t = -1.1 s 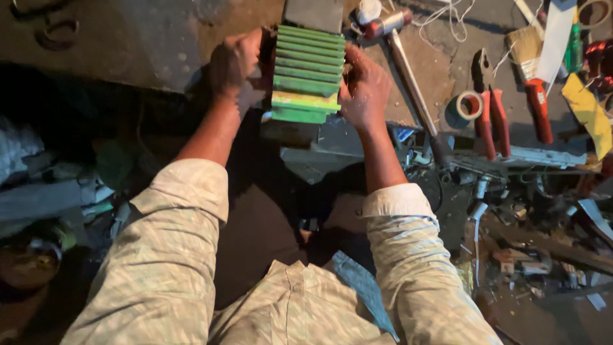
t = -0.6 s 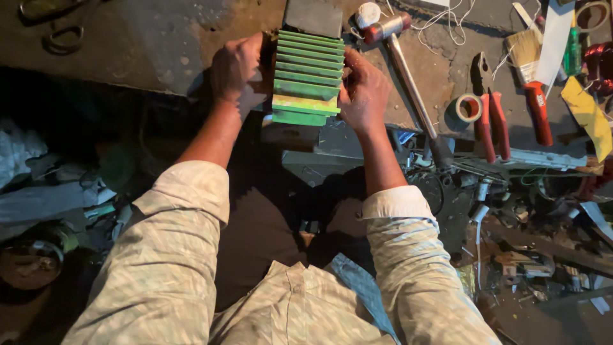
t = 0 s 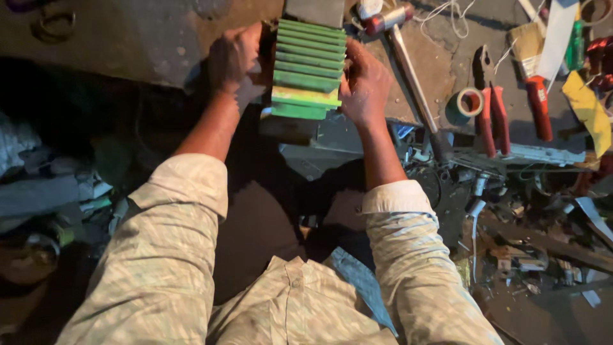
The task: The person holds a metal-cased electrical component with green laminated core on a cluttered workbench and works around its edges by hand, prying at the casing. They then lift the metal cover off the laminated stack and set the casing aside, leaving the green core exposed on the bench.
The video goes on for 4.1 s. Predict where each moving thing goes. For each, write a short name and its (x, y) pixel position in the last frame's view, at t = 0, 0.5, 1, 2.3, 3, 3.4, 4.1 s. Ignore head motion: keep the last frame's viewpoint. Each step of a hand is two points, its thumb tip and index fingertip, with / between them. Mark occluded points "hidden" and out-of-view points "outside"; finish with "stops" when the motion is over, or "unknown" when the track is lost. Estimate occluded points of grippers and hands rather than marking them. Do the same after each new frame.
right hand: (337, 63)/(341, 40) (336, 66)/(338, 39) (335, 64)/(339, 41) (338, 64)/(339, 41) (336, 67)/(337, 43) (334, 62)/(336, 41) (333, 62)/(340, 53)

